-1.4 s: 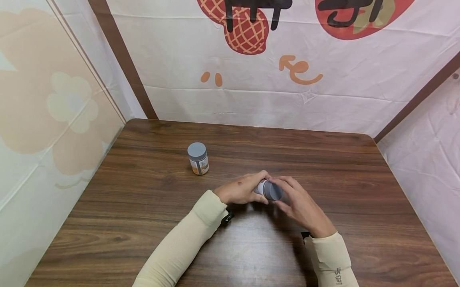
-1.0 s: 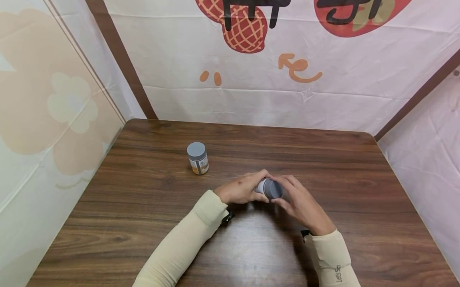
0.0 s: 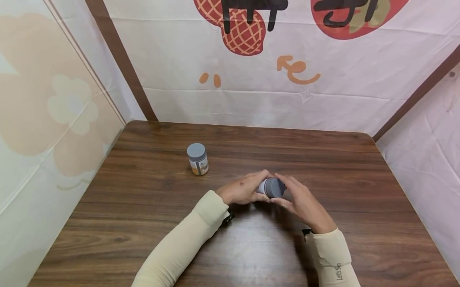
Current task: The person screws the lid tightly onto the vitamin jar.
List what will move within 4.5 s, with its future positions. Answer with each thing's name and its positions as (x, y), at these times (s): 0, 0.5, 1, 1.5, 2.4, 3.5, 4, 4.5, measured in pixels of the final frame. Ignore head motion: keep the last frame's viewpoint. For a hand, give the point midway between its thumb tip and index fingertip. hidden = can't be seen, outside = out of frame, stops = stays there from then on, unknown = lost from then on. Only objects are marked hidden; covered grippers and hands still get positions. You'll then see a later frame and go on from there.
vitamin jar with gray lid: (270, 187) (268, 186) (265, 180) (265, 177) (276, 173) (287, 166) stops
left hand: (263, 190) (260, 189) (258, 182) (258, 177) (266, 170) (271, 168) (273, 168) (264, 174)
right hand: (264, 187) (265, 188) (262, 188) (262, 187) (271, 180) (281, 176) (282, 174) (282, 184)

